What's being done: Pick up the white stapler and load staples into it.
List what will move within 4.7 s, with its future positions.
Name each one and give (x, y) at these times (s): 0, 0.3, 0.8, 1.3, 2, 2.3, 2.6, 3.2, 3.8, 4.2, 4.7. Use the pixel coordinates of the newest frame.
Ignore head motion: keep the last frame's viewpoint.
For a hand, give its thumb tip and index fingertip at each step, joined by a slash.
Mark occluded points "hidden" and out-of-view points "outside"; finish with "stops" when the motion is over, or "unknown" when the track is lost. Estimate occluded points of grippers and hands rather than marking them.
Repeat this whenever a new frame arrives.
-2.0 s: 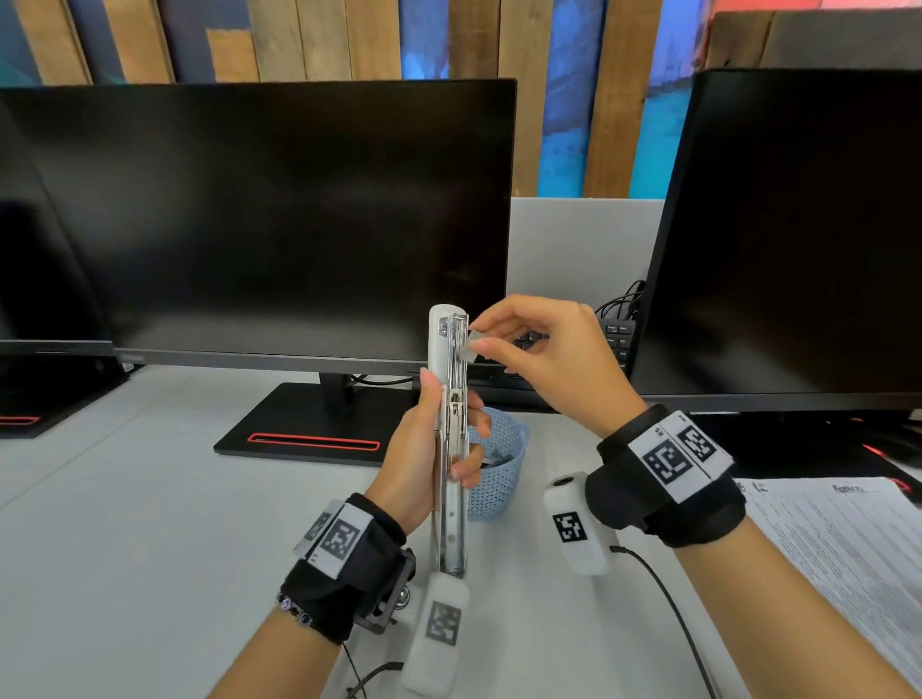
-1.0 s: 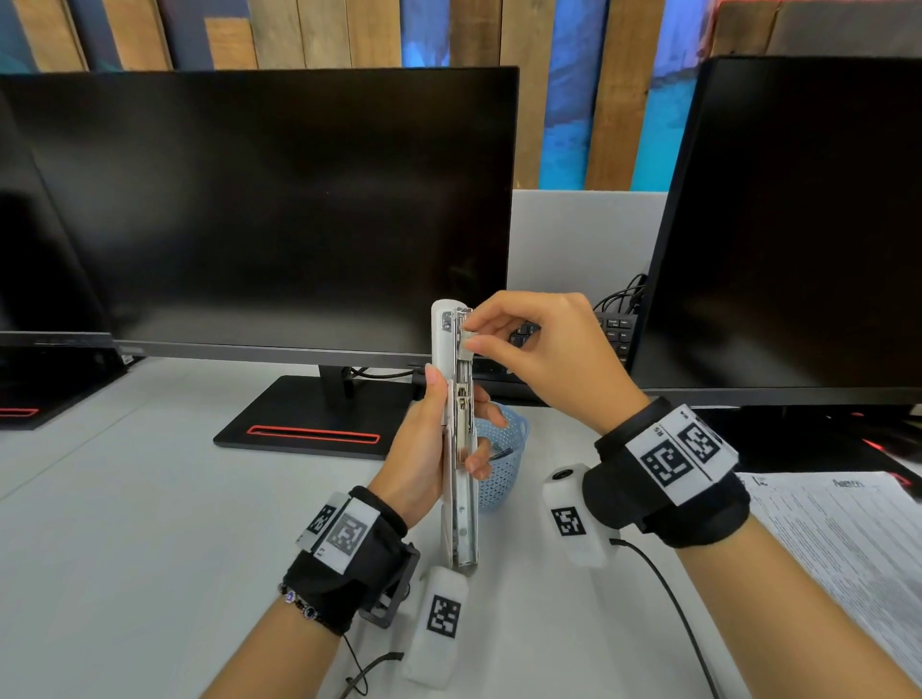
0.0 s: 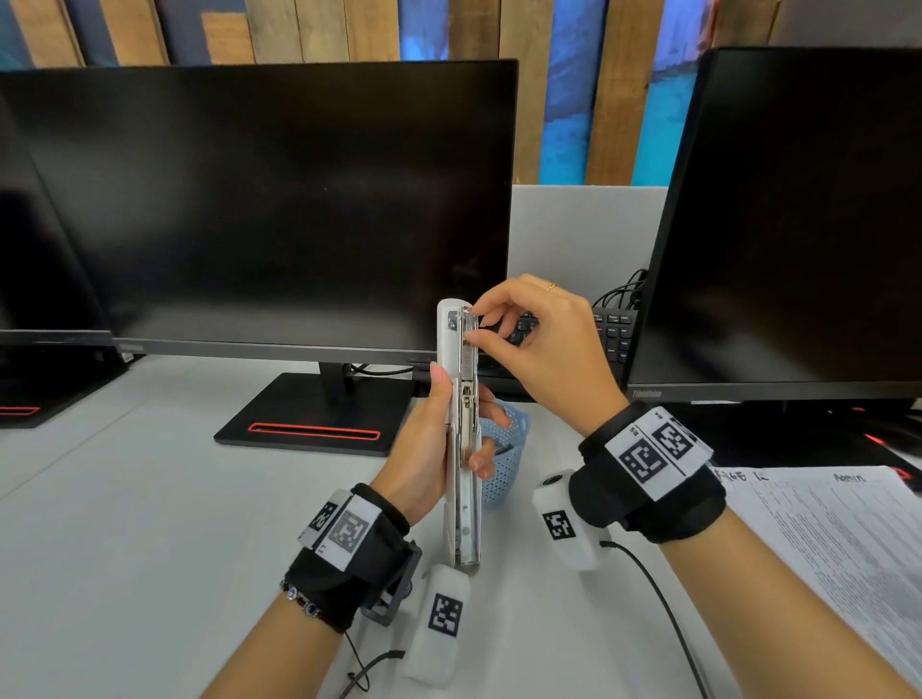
white stapler: (460, 411) (426, 402) (380, 378) (384, 373) (465, 350) (483, 358) (483, 337) (621, 339) outside (795, 602) (696, 569)
left hand: (438, 360)/(497, 400) (387, 346)/(450, 370) (334, 350)/(391, 351) (339, 341)/(389, 331) (435, 356)/(451, 322) (448, 364)/(465, 365) (439, 356)/(471, 342) (627, 431)/(635, 382) outside (852, 634)/(806, 600) (743, 585)/(708, 562)
right hand: (471, 329)/(478, 310) (462, 351)/(490, 383) (455, 464)/(473, 444) (480, 417)/(488, 416) (489, 352)/(481, 305) (483, 397)/(474, 313) (470, 376)/(483, 301) (572, 378)/(578, 319) outside/(904, 449) outside outside

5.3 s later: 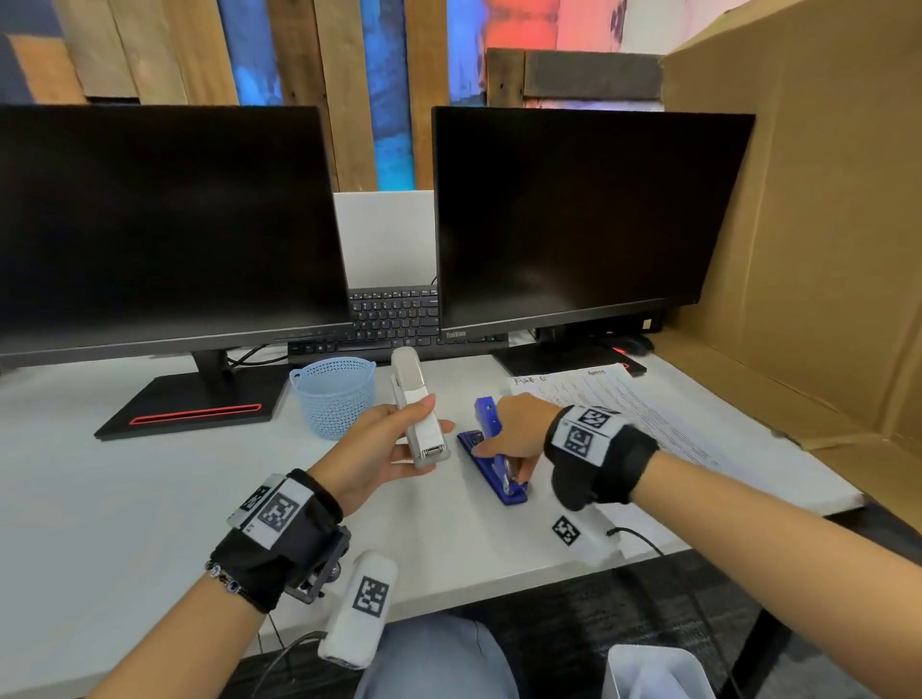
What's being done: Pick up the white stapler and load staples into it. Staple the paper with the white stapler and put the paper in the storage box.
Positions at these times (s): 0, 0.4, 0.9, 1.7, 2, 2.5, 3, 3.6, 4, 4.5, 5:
white stapler: (418, 406) (418, 409) (619, 387) (712, 475) (710, 477) (709, 477) (726, 474) (740, 464) (719, 476) (710, 513) (657, 516)
blue stapler: (493, 455) (468, 409) stops
printed paper sheets: (634, 425) (634, 425) (634, 425) (625, 442) (619, 443) (632, 434) (641, 427) (631, 423) (626, 420) (600, 385) (587, 389)
left hand: (432, 396)/(433, 402) (430, 402)/(442, 412) (580, 393)/(585, 403) (575, 414)/(569, 416) (567, 426)/(562, 427) (577, 395)/(583, 398) (571, 396)/(598, 389) (572, 376)/(555, 361) (599, 431)/(598, 427) (580, 410)/(584, 398) (577, 400)/(575, 382)
right hand: (474, 446)/(505, 452) (466, 351)/(469, 393) (622, 354)/(605, 365) (714, 419)/(678, 431) (715, 423)/(679, 433) (715, 423)/(675, 434) (739, 417)/(693, 431) (748, 408)/(712, 428) (720, 417)/(681, 436) (685, 427)/(654, 495) (649, 435)/(602, 487)

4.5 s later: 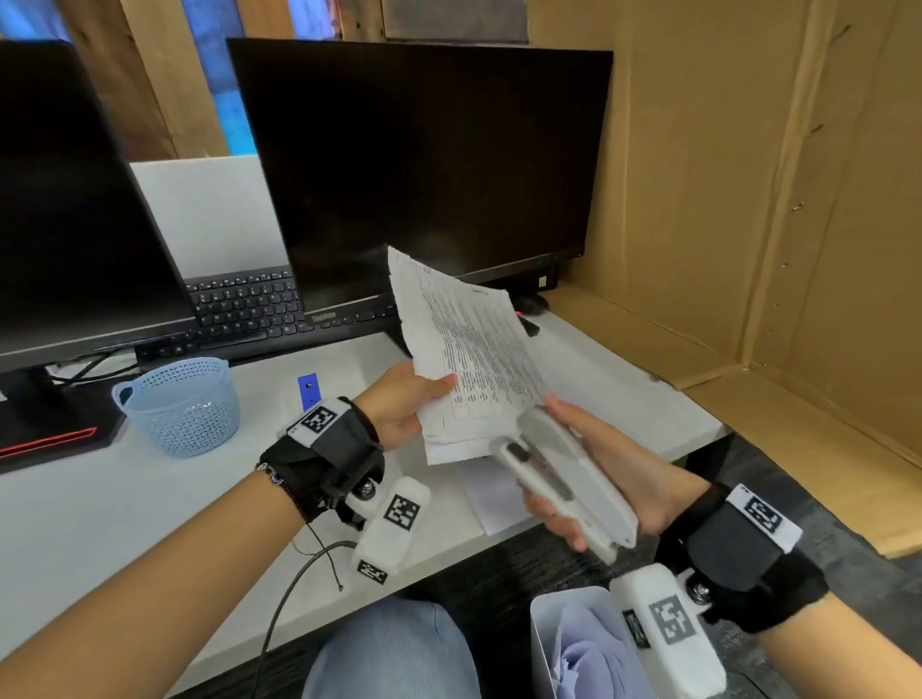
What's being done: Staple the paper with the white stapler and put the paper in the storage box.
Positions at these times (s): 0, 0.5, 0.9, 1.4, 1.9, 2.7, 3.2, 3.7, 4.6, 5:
white stapler: (568, 481) (522, 492) (528, 482) (531, 490) (529, 483) (549, 467) (544, 475) (544, 481) (556, 465) (554, 468)
printed paper sheets: (468, 357) (455, 364) (475, 376) (480, 383) (480, 380) (472, 377) (474, 379) (474, 381) (465, 377) (465, 376)
left hand: (455, 386)/(463, 370) (448, 375)/(450, 355) (467, 382)/(465, 357) (471, 381)/(467, 356) (471, 378)/(466, 352) (465, 374)/(457, 346) (467, 376)/(461, 351) (466, 380)/(461, 354) (457, 377)/(453, 351) (456, 376)/(454, 350)
right hand: (540, 394)/(516, 471) (506, 408)/(470, 468) (529, 405)/(478, 423) (514, 418)/(477, 423) (516, 412)/(478, 420) (543, 386)/(491, 405) (530, 397)/(488, 410) (526, 406)/(488, 413) (544, 384)/(495, 412) (539, 392)/(497, 410)

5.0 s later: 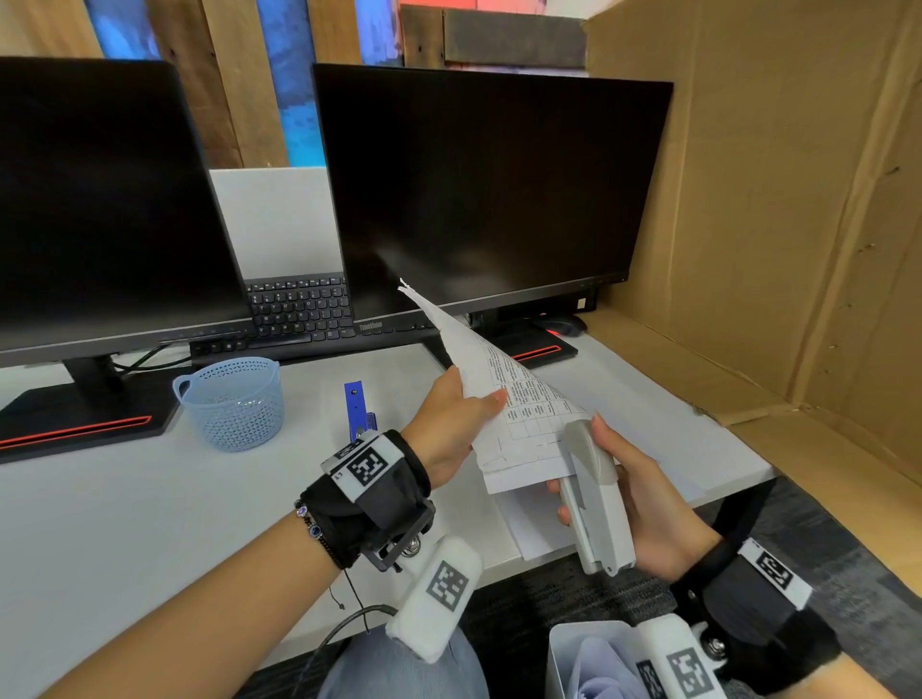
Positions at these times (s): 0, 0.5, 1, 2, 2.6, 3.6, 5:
white stapler: (596, 497) (597, 499) (599, 504) (605, 495) (571, 473) (579, 486) (579, 486)
printed paper sheets: (510, 396) (512, 399) (514, 405) (461, 387) (381, 387) (417, 393) (485, 476)
left hand: (502, 396)/(499, 369) (506, 398)/(504, 371) (506, 404)/(504, 380) (444, 381)/(444, 355) (339, 373)/(340, 339) (320, 307)/(333, 315) (491, 406)/(487, 391)
right hand: (587, 419)/(541, 433) (587, 424)/(546, 434) (578, 427)/(544, 439) (565, 420)/(547, 449) (541, 391)/(555, 409) (454, 395)/(445, 383) (505, 427)/(514, 455)

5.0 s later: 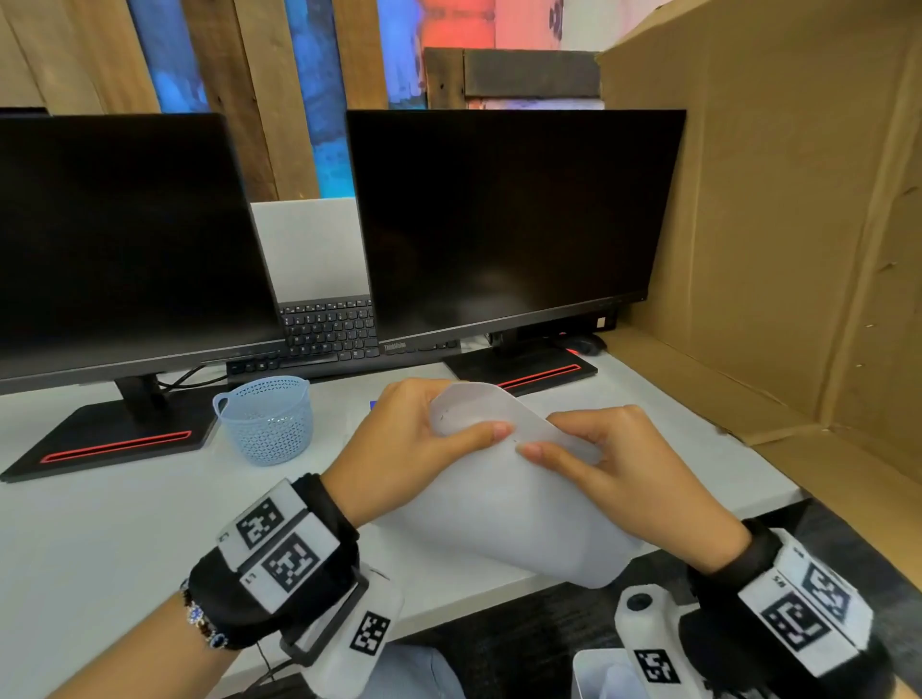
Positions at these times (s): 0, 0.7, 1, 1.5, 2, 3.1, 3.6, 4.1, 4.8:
printed paper sheets: (504, 490) (567, 415) (580, 423) (588, 525) (549, 618) (584, 657) (642, 664) outside outside
left hand: (509, 423)/(505, 409) (468, 440)/(462, 425) (421, 426)/(423, 393) (434, 531)/(448, 480) (419, 658)/(455, 565) (382, 599)/(396, 618) (423, 602)/(461, 629) (472, 660)/(513, 643) outside
right hand: (523, 443)/(532, 471) (675, 382)/(656, 388) (751, 395)/(724, 394) (743, 576)/(710, 500) (677, 647)/(644, 548) (800, 657)/(715, 561) (871, 620)/(790, 582) (859, 681)/(776, 572) outside/(822, 685)

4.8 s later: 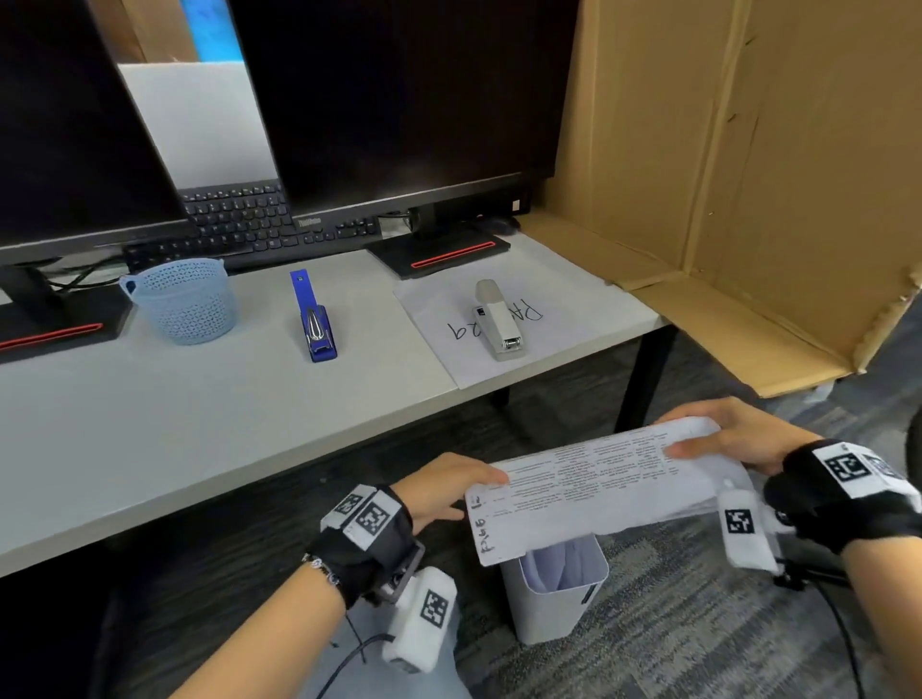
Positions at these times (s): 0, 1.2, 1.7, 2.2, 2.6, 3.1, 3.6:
printed paper sheets: (598, 484) (573, 525) (583, 523) (538, 535) (553, 514) (574, 520) (578, 534)
left hand: (507, 476)/(514, 482) (489, 489)/(501, 484) (499, 480)/(510, 476) (497, 478)/(510, 475) (496, 479)/(509, 474) (500, 480)/(513, 476) (504, 479)/(517, 474)
right hand: (672, 455)/(656, 436) (601, 480)/(600, 467) (611, 485)/(605, 472) (547, 479)/(541, 474) (568, 471)/(573, 466) (598, 476)/(598, 473) (606, 496)/(597, 490)

